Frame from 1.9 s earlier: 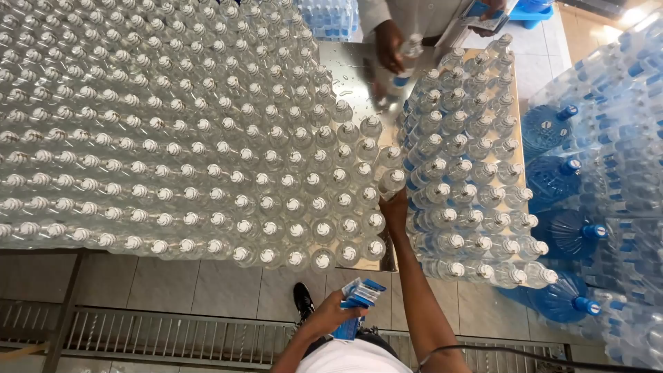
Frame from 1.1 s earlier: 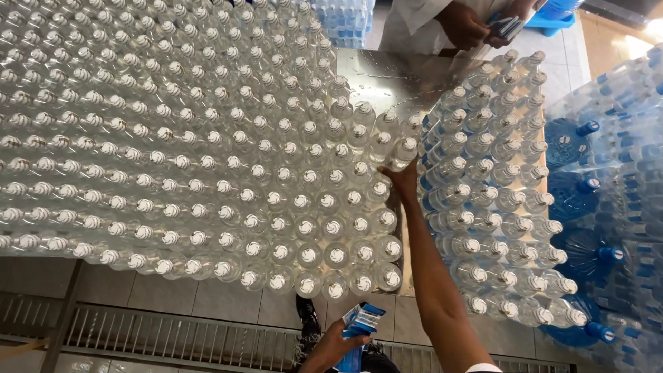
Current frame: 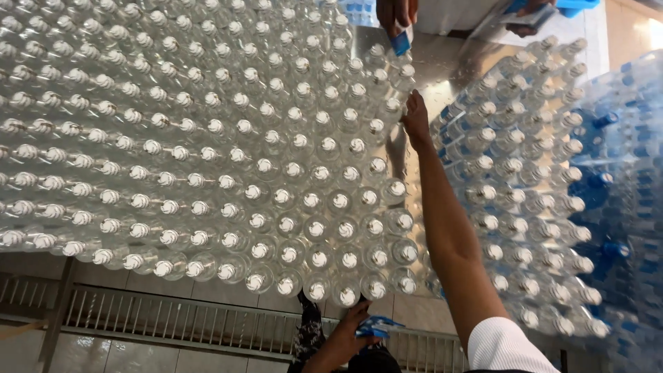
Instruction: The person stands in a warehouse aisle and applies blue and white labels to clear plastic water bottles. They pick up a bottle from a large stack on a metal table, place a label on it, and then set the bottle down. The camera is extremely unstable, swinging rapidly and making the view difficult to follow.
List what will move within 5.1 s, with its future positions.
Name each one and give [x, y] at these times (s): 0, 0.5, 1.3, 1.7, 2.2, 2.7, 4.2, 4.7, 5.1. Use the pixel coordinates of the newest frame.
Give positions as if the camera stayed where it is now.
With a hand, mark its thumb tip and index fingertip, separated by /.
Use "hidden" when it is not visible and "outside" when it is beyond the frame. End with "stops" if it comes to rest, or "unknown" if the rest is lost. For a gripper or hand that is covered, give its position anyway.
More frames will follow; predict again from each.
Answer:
stack of blue and white labels: [375, 327] [388, 333] [390, 328] [387, 328] [377, 326] [371, 323] hidden hidden hidden
clear water bottle with white cap: [404, 282] [404, 282] [411, 242] [408, 204] [405, 170] [412, 139] [403, 102] hidden hidden
clear water bottle with white cap: [406, 252] [406, 252] [409, 214] [406, 176] [407, 143] [410, 112] hidden hidden hidden
clear water bottle with white cap: [400, 222] [400, 222] [402, 185] [403, 149] [409, 118] [414, 88] hidden hidden hidden
clear water bottle with white cap: [395, 191] [395, 191] [409, 160] [414, 128] [431, 108] [437, 107] hidden hidden hidden
left hand: [379, 337]/[377, 308] [385, 344]/[388, 326] [392, 339]/[391, 319] [389, 340]/[386, 322] [381, 336]/[374, 315] [376, 332]/[370, 302] unknown
right hand: [392, 113]/[414, 88] [424, 273]/[431, 235] [389, 251]/[415, 208] [385, 217]/[424, 176] [384, 189]/[416, 146] [390, 156]/[405, 131] [407, 99]/[442, 81] [392, 67]/[412, 55] [403, 74]/[410, 65]

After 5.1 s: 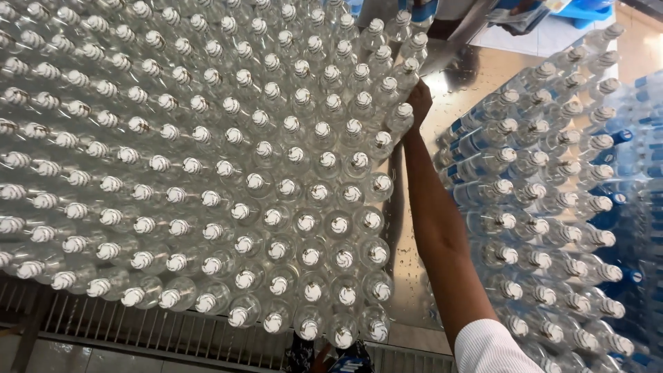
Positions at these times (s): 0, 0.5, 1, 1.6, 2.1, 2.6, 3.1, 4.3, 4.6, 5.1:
stack of blue and white labels: hidden [338, 365] outside outside outside outside outside outside outside outside
clear water bottle with white cap: [376, 326] [376, 326] [385, 324] [432, 314] stops
blue and white label sleeve: hidden hidden hidden hidden hidden outside outside outside outside [460, 352]
right hand: [414, 86]/[421, 77] [414, 214]/[420, 200] [368, 343]/[392, 312] outside outside outside outside/[473, 368] outside/[457, 368] outside [479, 347]/[487, 337]

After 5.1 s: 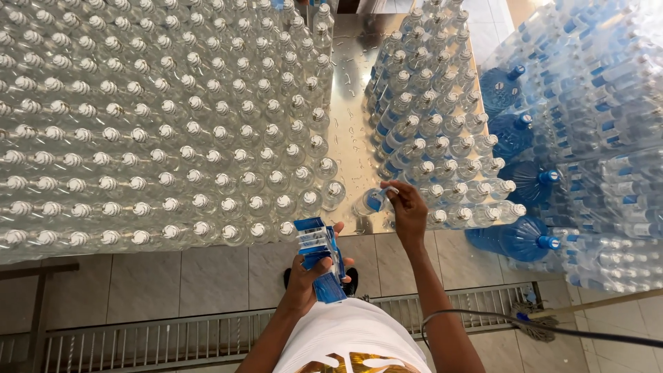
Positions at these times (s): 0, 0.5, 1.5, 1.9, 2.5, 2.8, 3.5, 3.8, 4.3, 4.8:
stack of blue and white labels: [320, 257] [319, 255] [318, 259] [316, 262] [320, 260] [320, 258] [318, 256] [316, 257] [319, 262] [333, 254]
clear water bottle with white cap: [370, 203] [370, 203] [369, 203] [370, 202] [370, 205] [385, 215] [400, 217] stops
clear water bottle with white cap: [333, 194] [333, 194] [333, 194] [333, 194] [333, 194] [333, 194] [333, 194] [331, 194] [353, 207] [361, 204]
blue and white label sleeve: [378, 199] [376, 200] [364, 208] [364, 208] [365, 208] [378, 219] hidden hidden hidden hidden
left hand: [331, 260]/[337, 234] [330, 256]/[335, 232] [329, 263]/[334, 235] [325, 264]/[331, 237] [330, 263]/[336, 236] [330, 262]/[337, 236] [327, 258]/[332, 236] [324, 257]/[330, 236] [321, 264]/[340, 244] [342, 255]/[353, 238]
right hand: [389, 191]/[392, 182] [393, 200]/[388, 187] [361, 216]/[380, 185] [359, 216]/[376, 193] [374, 208]/[372, 192] [391, 216]/[394, 201] [377, 208]/[384, 189] [328, 211]/[327, 181] [356, 215]/[356, 188] [356, 230]/[348, 211]

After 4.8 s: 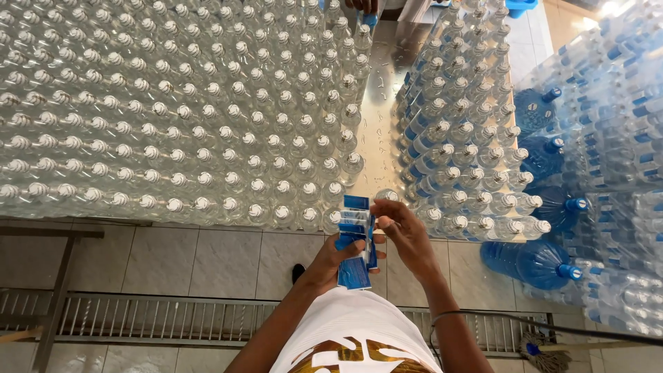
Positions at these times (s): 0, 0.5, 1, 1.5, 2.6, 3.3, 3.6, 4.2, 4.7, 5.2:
stack of blue and white labels: [355, 240] [352, 230] [348, 222] [353, 226] [367, 224] [360, 224] [347, 217] [339, 203] [356, 257] [355, 242]
blue and white label sleeve: hidden hidden hidden hidden [374, 229] [363, 230] [353, 230] [353, 206] [373, 257] [363, 232]
left hand: [364, 241]/[376, 229] [366, 225]/[369, 219] [363, 218]/[362, 213] [370, 236]/[363, 220] [365, 227]/[379, 222] [355, 222]/[370, 216] [350, 220]/[360, 209] [345, 208]/[351, 185] [338, 202]/[395, 206] [360, 226]/[377, 235]
right hand: [380, 220]/[374, 202] [357, 253]/[357, 217] [355, 248]/[361, 213] [361, 251]/[358, 226] [382, 246]/[386, 247] [375, 238]/[369, 238] [369, 234]/[353, 220] [356, 212]/[358, 199] [388, 250]/[368, 231] [369, 228]/[353, 201]

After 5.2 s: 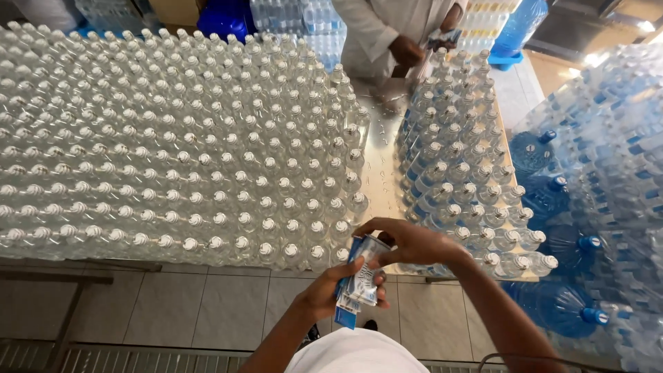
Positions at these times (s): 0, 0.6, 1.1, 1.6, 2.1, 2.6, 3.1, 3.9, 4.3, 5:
stack of blue and white labels: [358, 278] [364, 296] [362, 300] [352, 290] [344, 285] [346, 284] [345, 287] [348, 287] [350, 286] [337, 291]
clear water bottle with white cap: [388, 237] [388, 237] [388, 237] [388, 237] [388, 237] [385, 237] [383, 242] [385, 241] [382, 240] [427, 254]
blue and white label sleeve: [366, 268] [372, 288] [371, 289] [400, 254] [391, 237] [387, 238] [379, 248] [380, 247] [377, 245] hidden
left hand: [363, 262]/[379, 270] [369, 280]/[383, 282] [369, 285]/[387, 286] [356, 273]/[373, 273] [347, 267]/[365, 265] [350, 267]/[366, 264] [348, 271]/[363, 268] [352, 271]/[366, 268] [354, 270]/[370, 269] [338, 274]/[355, 269]
right hand: [372, 264]/[356, 239] [381, 278]/[383, 257] [386, 283]/[386, 261] [404, 244]/[407, 233] [401, 230]/[402, 222] [386, 252]/[403, 228] [373, 251]/[399, 227] [369, 251]/[396, 230] [387, 247]/[385, 228] [369, 225]/[371, 196]

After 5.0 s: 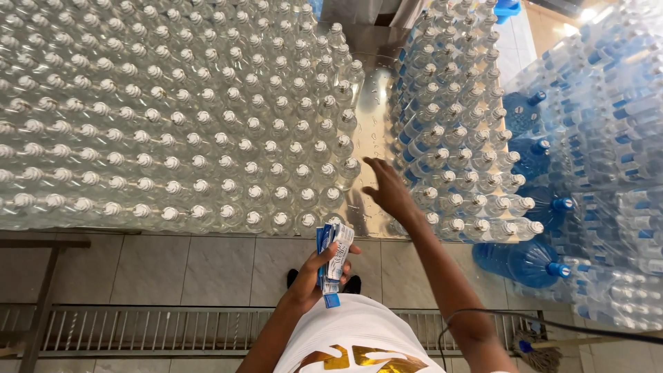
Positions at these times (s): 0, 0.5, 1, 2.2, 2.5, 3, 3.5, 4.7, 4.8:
stack of blue and white labels: [333, 261] [332, 260] [348, 262] [340, 263] [332, 262] [332, 259] [331, 258] [323, 262] [323, 261]
clear water bottle with white cap: [349, 169] [364, 193] [370, 203] stops
blue and white label sleeve: hidden [339, 249] [356, 252] [376, 197] [374, 202] [370, 198] [370, 202] [362, 211] [363, 210]
left hand: [335, 245]/[350, 238] [332, 243]/[353, 238] [353, 241]/[375, 251] [341, 246]/[358, 242] [334, 245]/[349, 239] [335, 242]/[350, 235] [334, 242]/[349, 236] [326, 245]/[339, 239] [327, 245]/[341, 238]
right hand: [362, 190]/[365, 160] [357, 204]/[367, 179] [366, 247]/[366, 223] [385, 189]/[388, 183] [388, 199]/[391, 191] [372, 213]/[390, 188] [369, 214]/[390, 189] [357, 217]/[370, 202] [355, 217]/[377, 194]

